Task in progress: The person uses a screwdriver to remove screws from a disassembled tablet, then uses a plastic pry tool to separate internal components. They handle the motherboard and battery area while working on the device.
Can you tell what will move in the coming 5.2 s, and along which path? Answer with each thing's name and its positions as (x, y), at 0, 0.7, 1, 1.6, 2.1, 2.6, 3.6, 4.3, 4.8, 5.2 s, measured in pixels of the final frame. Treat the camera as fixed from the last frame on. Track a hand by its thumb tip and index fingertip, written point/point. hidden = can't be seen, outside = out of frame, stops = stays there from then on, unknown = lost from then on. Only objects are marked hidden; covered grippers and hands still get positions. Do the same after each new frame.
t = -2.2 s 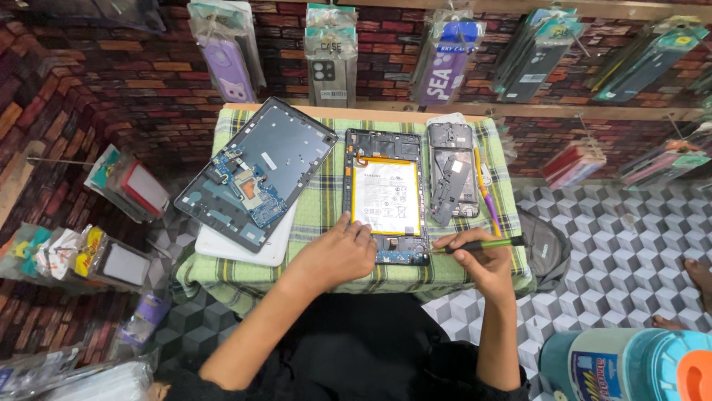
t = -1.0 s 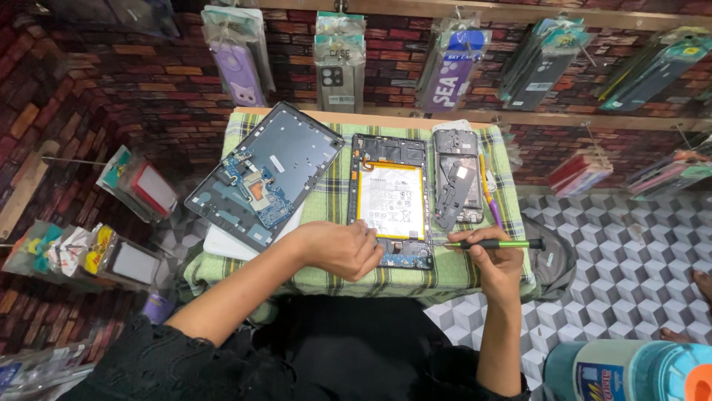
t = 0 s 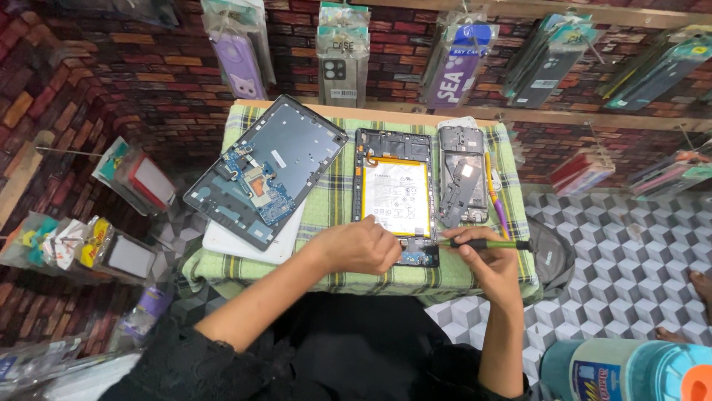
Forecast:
left hand: (387, 251)/(371, 246) (415, 272)/(418, 260) (412, 274)/(411, 257) (405, 275)/(407, 240) (400, 265)/(406, 241) (408, 263)/(404, 234) (388, 250)/(383, 236) (387, 271)/(372, 257) (381, 270)/(376, 266) (383, 275)/(375, 256)
right hand: (460, 246)/(458, 241) (462, 243)/(461, 232) (468, 247)/(464, 245) (456, 256)/(453, 255) (459, 257)/(455, 255) (455, 251)/(449, 243) (458, 247)/(451, 241) (459, 248)/(452, 236) (460, 247)/(452, 237) (476, 247)/(467, 235)

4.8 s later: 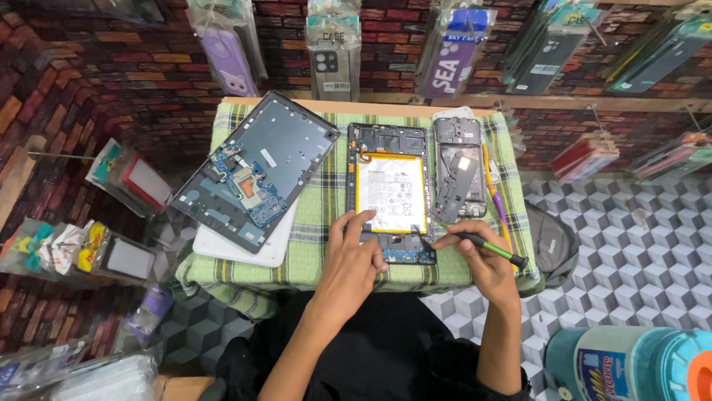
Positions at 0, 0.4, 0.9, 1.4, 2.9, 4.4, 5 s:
green and black screwdriver: (487, 245) (497, 243) (496, 244) (463, 293) (430, 323) (449, 274) (455, 265)
small blue circuit board: (404, 256) (404, 256) (404, 256) (404, 256) (404, 256) (403, 250) (329, 202)
left hand: (381, 265)/(375, 261) (383, 270)/(374, 251) (381, 268)/(370, 255) (380, 267)/(375, 229) (386, 266)/(384, 224) (384, 252)/(379, 245) (298, 211)/(298, 208)
right hand: (459, 240)/(451, 230) (476, 239)/(467, 227) (473, 241)/(464, 231) (433, 287)/(435, 269) (414, 299)/(410, 282) (423, 257)/(434, 239) (446, 243)/(447, 231)

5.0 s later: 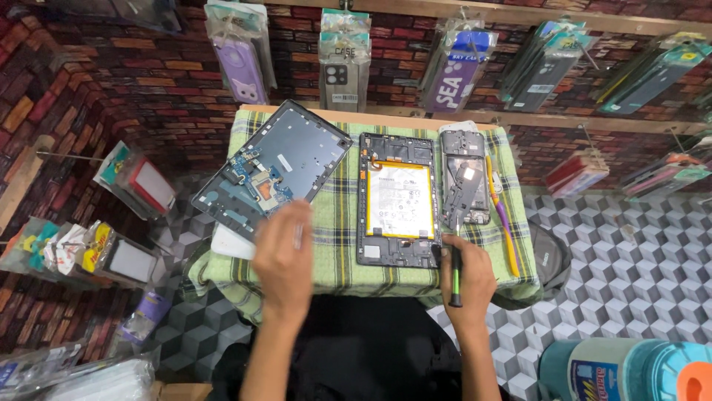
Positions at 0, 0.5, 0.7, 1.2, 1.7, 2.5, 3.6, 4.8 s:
green and black screwdriver: (455, 273) (453, 272) (453, 271) (408, 269) (329, 218) hidden hidden hidden
yellow and purple toothbrush: (502, 213) (502, 213) (502, 213) (502, 213) (497, 207) (410, 171) (432, 177) (464, 238)
small blue circuit board: (340, 210) (284, 172) stops
left hand: (306, 216)/(306, 213) (271, 193)/(266, 186) (274, 192)/(270, 182) (416, 282)/(403, 255) (328, 237)/(317, 215) (410, 267)/(368, 205) (407, 273)/(364, 206) (404, 271)/(362, 205)
right hand: (447, 252)/(449, 239) (447, 249)/(448, 240) (447, 250)/(446, 239) (424, 264)/(415, 233) (494, 219)/(501, 200) (423, 181)/(403, 158) (448, 196)/(432, 176) (483, 259)/(467, 233)

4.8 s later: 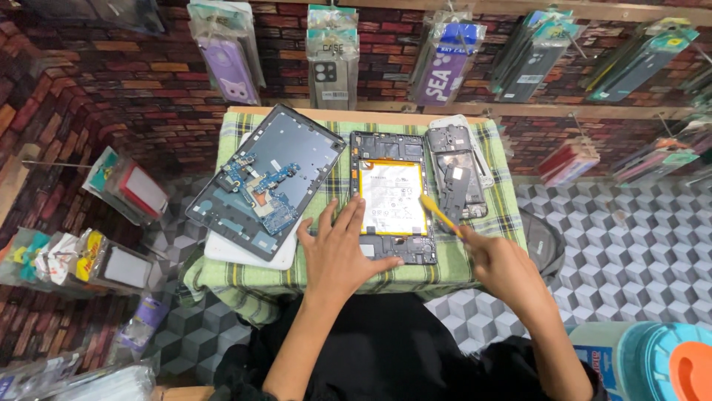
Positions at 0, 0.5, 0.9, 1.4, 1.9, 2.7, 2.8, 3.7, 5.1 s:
yellow and purple toothbrush: (458, 232) (462, 282) (398, 265) (409, 266) (422, 270) (439, 270) (437, 277) (458, 276) (455, 275)
left hand: (401, 267)/(356, 203) (399, 271)/(358, 202) (392, 274)/(357, 204) (390, 278)/(360, 205) (377, 302)/(358, 205) (388, 292)/(357, 204) (387, 289)/(356, 205) (386, 273)/(356, 206) (386, 271)/(358, 204)
right hand: (479, 251)/(462, 226) (487, 304)/(468, 276) (425, 287)/(403, 257) (441, 290)/(415, 265) (450, 286)/(423, 263) (462, 285)/(442, 265) (460, 291)/(445, 273) (480, 296)/(464, 275) (483, 299)/(465, 276)

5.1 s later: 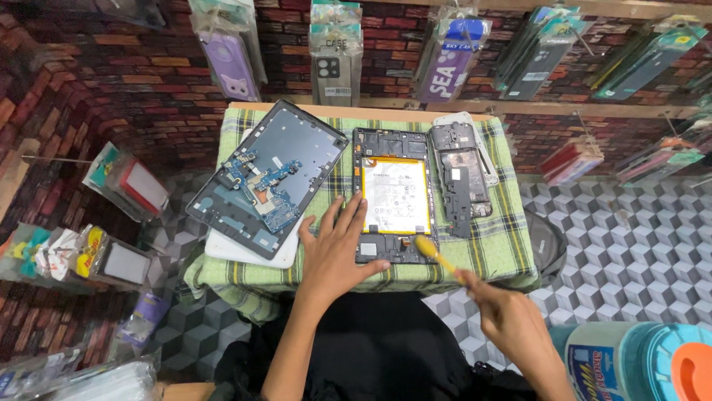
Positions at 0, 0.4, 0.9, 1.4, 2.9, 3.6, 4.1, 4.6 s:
yellow and purple toothbrush: (457, 274) (464, 260) (427, 257) (418, 267) (505, 190) (505, 197) stops
small blue circuit board: (278, 173) (278, 173) (278, 173) (278, 173) (278, 173) (290, 172) (296, 172) (422, 255)
left hand: (388, 269)/(360, 202) (389, 270)/(361, 203) (390, 278)/(360, 203) (390, 276)/(360, 203) (397, 269)/(364, 201) (397, 262)/(374, 204) (403, 266)/(376, 211) (398, 268)/(368, 201)
right hand: (485, 298)/(467, 275) (486, 294)/(469, 275) (455, 285)/(430, 256) (451, 282)/(423, 255) (508, 195)/(510, 183) (311, 183)/(284, 159) (318, 181)/(304, 163) (437, 262)/(430, 253)

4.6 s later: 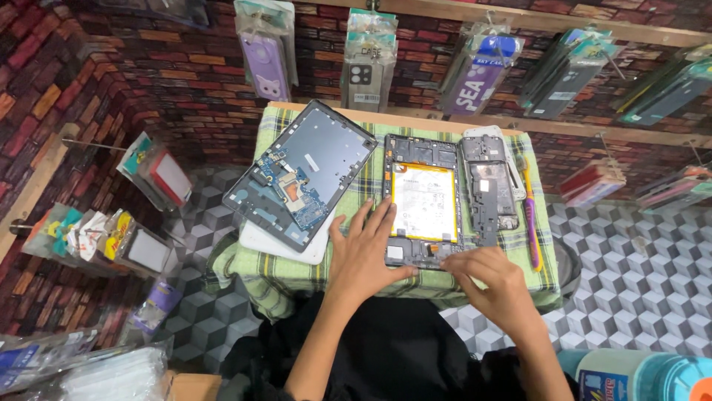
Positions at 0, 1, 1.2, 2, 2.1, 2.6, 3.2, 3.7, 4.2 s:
small blue circuit board: (441, 264) (421, 264) stops
right hand: (454, 272)/(448, 263) (450, 278)/(436, 267) (448, 282)/(436, 268) (400, 318)/(406, 283) (328, 378)/(345, 308) (287, 371)/(292, 344) (442, 274)/(441, 264) (442, 277)/(440, 260) (445, 273)/(448, 260)

